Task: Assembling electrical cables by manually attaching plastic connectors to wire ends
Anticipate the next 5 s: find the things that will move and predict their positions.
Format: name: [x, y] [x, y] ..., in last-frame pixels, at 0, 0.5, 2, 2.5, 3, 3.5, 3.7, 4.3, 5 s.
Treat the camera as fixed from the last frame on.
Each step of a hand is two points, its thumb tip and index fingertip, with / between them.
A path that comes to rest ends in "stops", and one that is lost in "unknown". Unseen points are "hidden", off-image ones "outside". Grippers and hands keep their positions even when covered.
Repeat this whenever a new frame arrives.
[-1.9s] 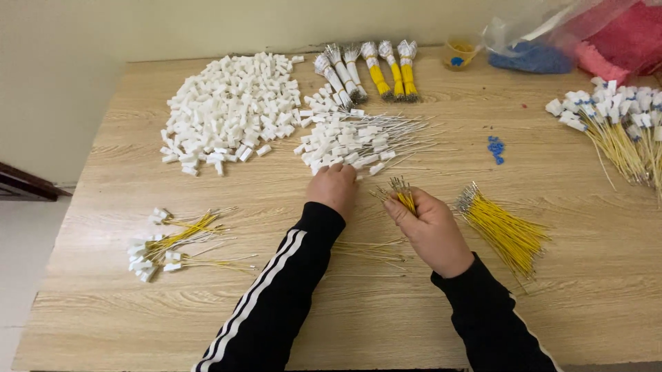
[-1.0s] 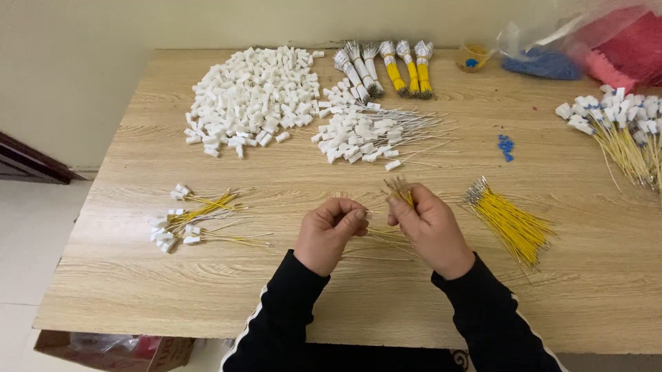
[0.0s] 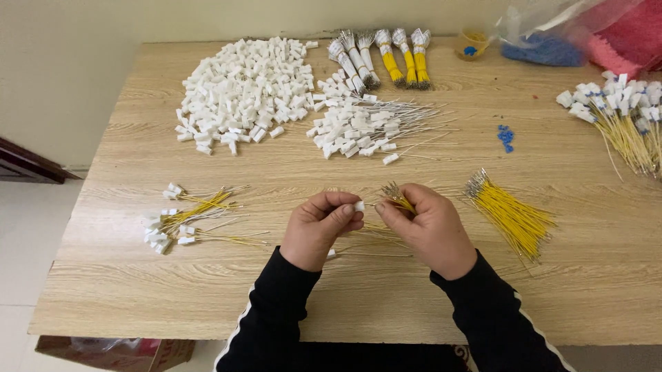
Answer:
small bunch of yellow wires: [402, 204] [398, 204] [443, 175] [408, 196] [398, 207] [398, 206] [404, 203] [396, 203] [382, 205]
white connector with wire: [390, 158] [390, 158] [389, 158] [366, 196] [358, 209] stops
left hand: [351, 208]/[354, 200] [361, 213]/[363, 205] [389, 166]/[384, 157] [370, 197]/[369, 191] [358, 209]/[359, 206] [353, 207]/[353, 198] stops
right hand: [383, 207]/[388, 211] [379, 209]/[385, 213] [424, 176]/[424, 181] [387, 199]/[389, 200] [375, 210]/[375, 206] [377, 206]/[378, 205] [383, 205]/[381, 202] [377, 206]/[377, 212] [371, 204]/[373, 205]

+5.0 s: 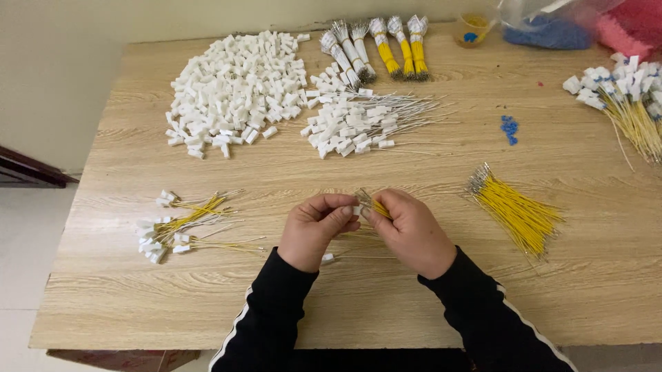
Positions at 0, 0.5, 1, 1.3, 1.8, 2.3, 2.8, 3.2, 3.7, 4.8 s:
small bunch of yellow wires: [379, 208] [463, 155] [443, 171] [412, 189] [386, 205] [394, 207] [399, 205] [393, 207] [383, 204] [421, 168]
white connector with wire: hidden hidden [353, 142] [361, 190] [350, 212] [351, 211] [353, 214] [358, 215] [355, 214] hidden
left hand: [350, 209]/[351, 201] [362, 171]/[357, 156] [363, 148]/[357, 137] [369, 194]/[370, 181] [349, 214]/[352, 209] [344, 210]/[349, 203] [343, 212]/[352, 203] [349, 212]/[355, 204] [347, 212]/[351, 205] [330, 134]/[321, 123]
right hand: [368, 207]/[369, 209] [455, 151]/[439, 157] [421, 172]/[420, 175] [391, 192]/[392, 197] [366, 210]/[366, 214] [372, 215]/[372, 212] [377, 214]/[379, 212] [370, 217]/[372, 216] [365, 211]/[374, 220] [411, 173]/[402, 178]

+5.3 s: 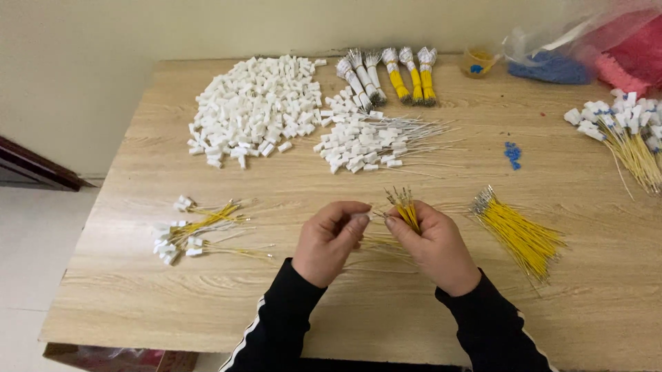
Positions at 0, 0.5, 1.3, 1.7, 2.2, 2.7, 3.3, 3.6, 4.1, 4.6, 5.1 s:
small bunch of yellow wires: [408, 212] [400, 218] [399, 226] [399, 225] [401, 228] [392, 228] [378, 227] [379, 220] [447, 178] [435, 182] [421, 198]
white connector with wire: [361, 216] [348, 226] [357, 226] [356, 226] [356, 225] [361, 233] [359, 232] [357, 229] [343, 222] hidden hidden
white connector with wire: hidden hidden hidden hidden hidden hidden hidden hidden hidden [365, 154] [359, 186]
left hand: [363, 218]/[365, 207] [362, 230]/[363, 231] [357, 230]/[360, 218] [355, 230]/[359, 216] [353, 228]/[356, 214] [360, 237]/[358, 223] [352, 231]/[354, 224] [349, 228]/[353, 221] [343, 219]/[342, 212] [373, 169]/[374, 164] [368, 190]/[367, 182]
right hand: [388, 218]/[389, 220] [386, 224]/[386, 233] [385, 233]/[388, 235] [384, 234]/[389, 237] [386, 235]/[392, 239] [383, 233]/[385, 240] [372, 233]/[381, 240] [373, 227]/[377, 233] [429, 179]/[419, 186] [430, 185]/[422, 191] [409, 207]/[411, 212]

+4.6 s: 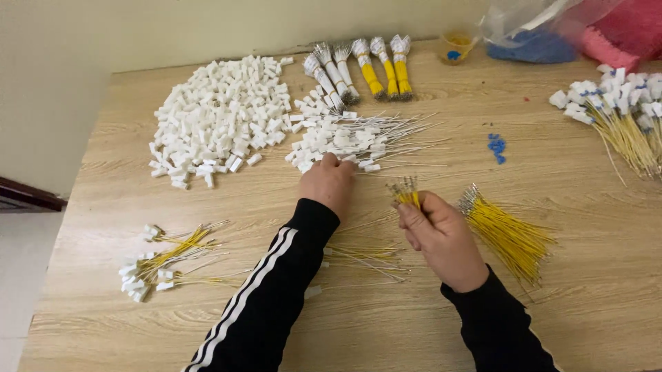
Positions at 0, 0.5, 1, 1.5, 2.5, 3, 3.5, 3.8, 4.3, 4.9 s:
small bunch of yellow wires: [410, 198] [396, 219] [366, 247] [365, 250] [374, 252] [373, 252] [366, 259] [360, 257] [350, 254] [436, 192]
white connector with wire: [339, 163] [331, 204] [339, 251] [338, 254] [336, 254] [335, 259] [332, 261] [330, 258] [332, 259] [321, 247]
left hand: [349, 180]/[349, 173] [341, 209]/[339, 199] [341, 254]/[344, 250] [338, 253]/[341, 253] [328, 256]/[333, 240] [332, 263]/[335, 248] [330, 265]/[330, 248] [330, 263]/[329, 246] [331, 262]/[331, 248] [313, 236]/[318, 221]
right hand: [405, 203]/[398, 210] [383, 230]/[386, 235] [358, 253]/[359, 266] [356, 256]/[356, 264] [356, 266]/[362, 261] [356, 267]/[358, 261] [355, 267]/[360, 264] [351, 263]/[359, 263] [346, 263]/[350, 260] [421, 199]/[405, 200]

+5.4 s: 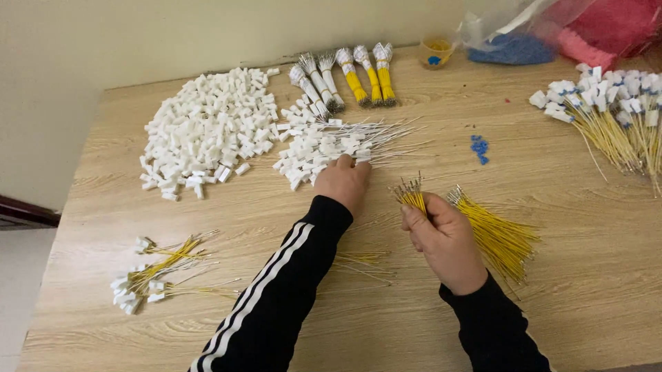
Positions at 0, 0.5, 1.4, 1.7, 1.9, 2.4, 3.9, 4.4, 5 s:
small bunch of yellow wires: [414, 200] [404, 213] [357, 253] [360, 247] [354, 248] [365, 257] [360, 263] [356, 264] [359, 245]
white connector with wire: [354, 185] [355, 189] [311, 262] [310, 269] [311, 269] [311, 263] [316, 267] [320, 270] [315, 264]
left hand: [365, 182]/[364, 174] [355, 193]/[357, 183] [322, 256]/[326, 254] [322, 262]/[324, 260] [322, 264]/[325, 260] [318, 263]/[317, 248] [320, 269]/[316, 249] [325, 271]/[325, 256] [320, 265]/[319, 248]
right hand: [407, 209]/[402, 215] [397, 220]/[395, 228] [346, 260]/[347, 264] [349, 255]/[350, 265] [348, 254]/[349, 264] [341, 263]/[345, 266] [343, 271]/[348, 270] [338, 268]/[344, 270] [346, 240]/[345, 256]

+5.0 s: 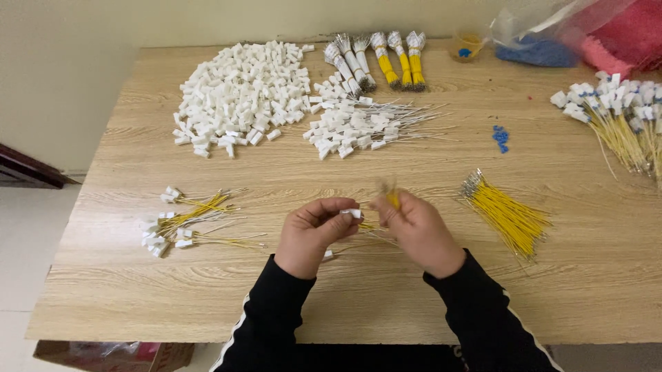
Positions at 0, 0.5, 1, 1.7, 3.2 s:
small bunch of yellow wires: [393, 200] [458, 187] [501, 171] [449, 179] [396, 205]
white connector with wire: [352, 214] [365, 220] [330, 212] hidden hidden
left hand: [353, 218]/[352, 205] [367, 226]/[367, 212] [328, 225]/[328, 211] [361, 157]/[361, 147] [359, 206]/[363, 199]
right hand: [382, 195]/[378, 211] [461, 162]/[452, 163] [495, 158]/[482, 158] [437, 165]/[429, 172] [381, 210]/[384, 218]

